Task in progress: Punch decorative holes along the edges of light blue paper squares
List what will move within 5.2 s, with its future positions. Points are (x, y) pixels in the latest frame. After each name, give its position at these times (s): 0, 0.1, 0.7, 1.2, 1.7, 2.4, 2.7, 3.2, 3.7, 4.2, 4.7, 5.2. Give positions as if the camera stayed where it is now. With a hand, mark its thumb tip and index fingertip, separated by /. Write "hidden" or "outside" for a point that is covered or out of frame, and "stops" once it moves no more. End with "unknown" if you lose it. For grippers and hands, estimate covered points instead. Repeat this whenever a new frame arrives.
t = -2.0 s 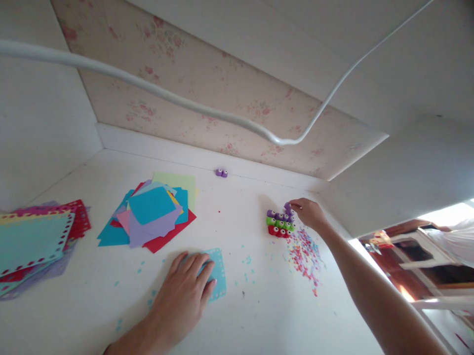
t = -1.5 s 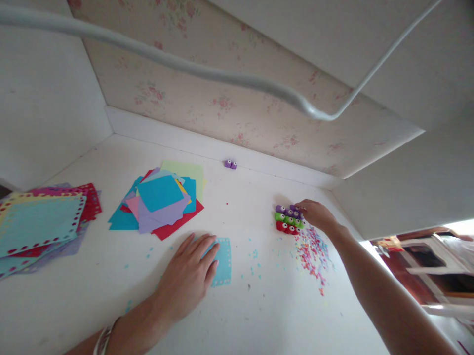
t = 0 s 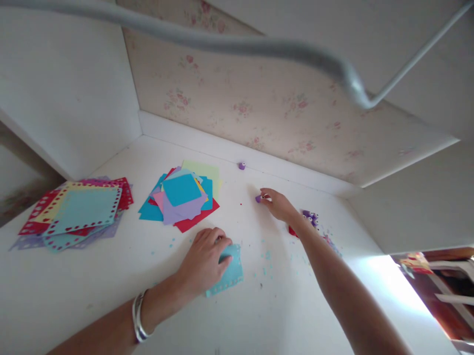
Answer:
purple craft punch: (259, 198) (258, 215) (249, 256) (244, 264) (240, 268) (236, 266) (236, 269) (238, 267) (240, 263) (238, 265) (237, 267) (244, 267)
light blue paper square: (224, 269) (225, 268) (226, 270) (225, 272) (227, 266) (227, 265) (225, 266) (227, 265) (230, 251) (234, 250) (223, 254) (222, 250)
left hand: (229, 257)/(232, 248) (229, 253)/(231, 249) (232, 251)/(233, 242) (231, 250)/(234, 240) (238, 279)/(237, 265) (240, 285)/(243, 265) (243, 288)/(243, 263) (244, 295)/(245, 261) (233, 268)/(243, 259) (234, 269)/(240, 260) (233, 264)/(237, 255) (230, 264)/(236, 258)
right hand: (262, 199)/(259, 196) (264, 211)/(259, 206) (256, 260)/(250, 253) (249, 269)/(243, 263) (249, 267)/(245, 267) (248, 265)/(245, 267) (248, 275)/(244, 267) (251, 273)/(248, 266) (252, 269)/(249, 264) (252, 275)/(247, 266) (249, 276)/(244, 269) (255, 275)/(251, 266)

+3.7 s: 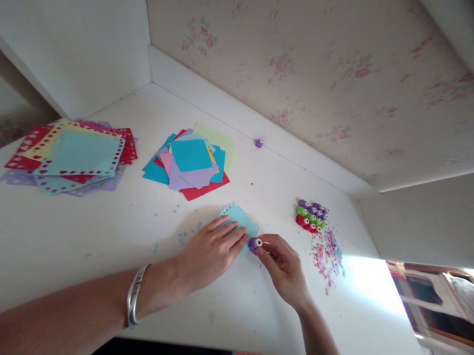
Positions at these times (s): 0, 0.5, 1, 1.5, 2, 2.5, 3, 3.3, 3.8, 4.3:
left hand: (239, 245)/(250, 239) (240, 246)/(246, 238) (239, 242)/(244, 233) (235, 240)/(241, 235) (231, 244)/(243, 235) (235, 247)/(248, 243) (233, 246)/(249, 243) (232, 244)/(250, 241) (235, 245)/(250, 244) (244, 258)/(253, 244)
right hand: (259, 250)/(256, 244) (258, 255)/(254, 246) (255, 256)/(251, 249) (260, 256)/(257, 247) (258, 261)/(255, 247) (259, 255)/(258, 241) (259, 254)/(257, 241) (259, 253)/(257, 241) (257, 254)/(256, 242) (264, 247)/(258, 240)

